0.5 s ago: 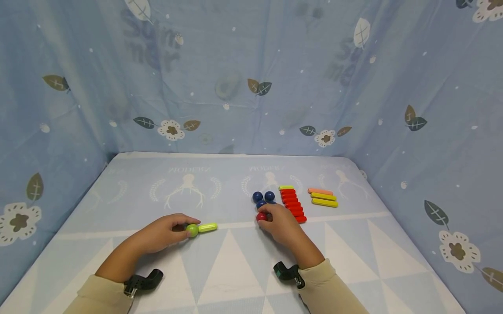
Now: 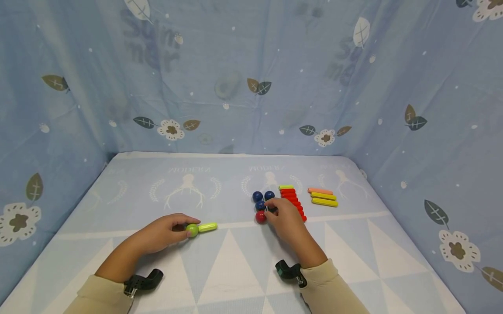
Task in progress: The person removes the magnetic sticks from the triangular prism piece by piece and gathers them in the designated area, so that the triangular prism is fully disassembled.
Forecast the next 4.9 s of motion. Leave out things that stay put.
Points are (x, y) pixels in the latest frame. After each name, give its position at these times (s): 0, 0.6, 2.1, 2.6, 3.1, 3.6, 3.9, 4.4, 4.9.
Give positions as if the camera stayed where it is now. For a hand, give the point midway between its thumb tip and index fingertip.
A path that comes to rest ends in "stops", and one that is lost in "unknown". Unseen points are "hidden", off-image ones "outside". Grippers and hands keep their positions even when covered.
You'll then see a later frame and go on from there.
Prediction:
lime green magnetic stick: (207, 228) (207, 228) (208, 231) (207, 227) (212, 229) (223, 214) (231, 204) (254, 190) (278, 180)
right hand: (262, 211) (270, 206) (207, 233) (205, 228) (210, 229) (220, 214) (231, 204) (253, 189) (277, 179)

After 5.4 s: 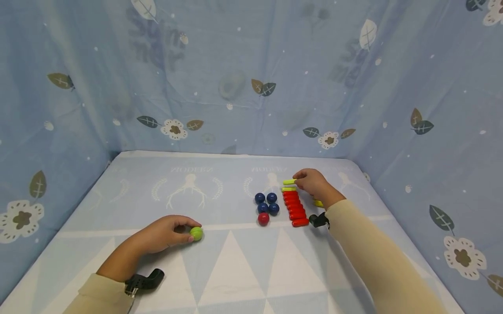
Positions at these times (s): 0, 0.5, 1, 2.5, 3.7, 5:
lime green magnetic ball: (196, 234) (197, 233) (197, 233) (217, 223) (275, 211) (272, 216)
left hand: (195, 233) (196, 233) (195, 233) (217, 224) (275, 214) (272, 218)
right hand: (293, 181) (293, 184) (292, 184) (294, 198) (294, 201) (292, 203)

